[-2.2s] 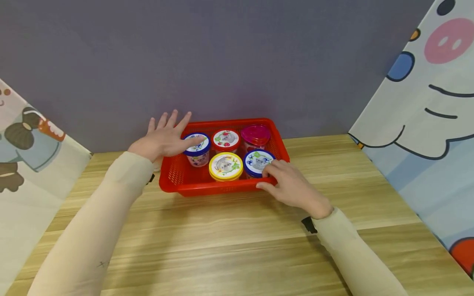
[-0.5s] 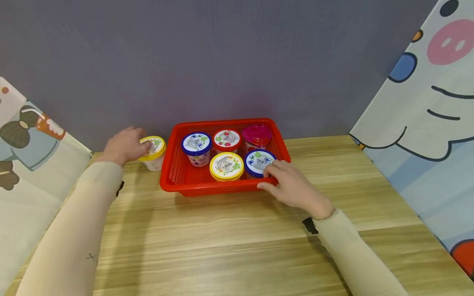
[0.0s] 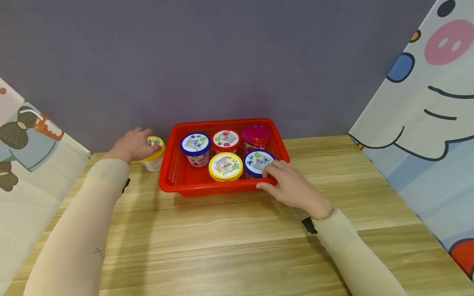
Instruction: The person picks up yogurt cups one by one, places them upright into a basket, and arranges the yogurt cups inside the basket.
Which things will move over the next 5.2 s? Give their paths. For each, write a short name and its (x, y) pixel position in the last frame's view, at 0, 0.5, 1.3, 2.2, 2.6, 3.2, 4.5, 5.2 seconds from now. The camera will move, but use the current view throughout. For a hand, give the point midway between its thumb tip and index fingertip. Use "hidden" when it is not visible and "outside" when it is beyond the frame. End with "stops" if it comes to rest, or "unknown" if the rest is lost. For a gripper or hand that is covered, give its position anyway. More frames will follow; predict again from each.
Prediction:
yogurt cup with yellow lid: (153, 154) (153, 154) (154, 157) (153, 160) (153, 160) (151, 161) (146, 149) (163, 143)
left hand: (156, 140) (160, 142) (162, 146) (164, 147) (162, 149) (161, 150) (154, 138) (172, 131)

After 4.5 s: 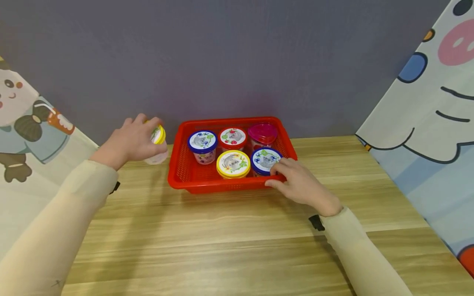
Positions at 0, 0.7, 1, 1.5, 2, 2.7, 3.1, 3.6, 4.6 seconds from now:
yogurt cup with yellow lid: (156, 145) (172, 139) (183, 141) (194, 150) (202, 161) (204, 165) (205, 165) stops
left hand: (163, 134) (181, 128) (191, 132) (203, 142) (211, 155) (214, 161) (215, 164) (215, 166) (219, 167)

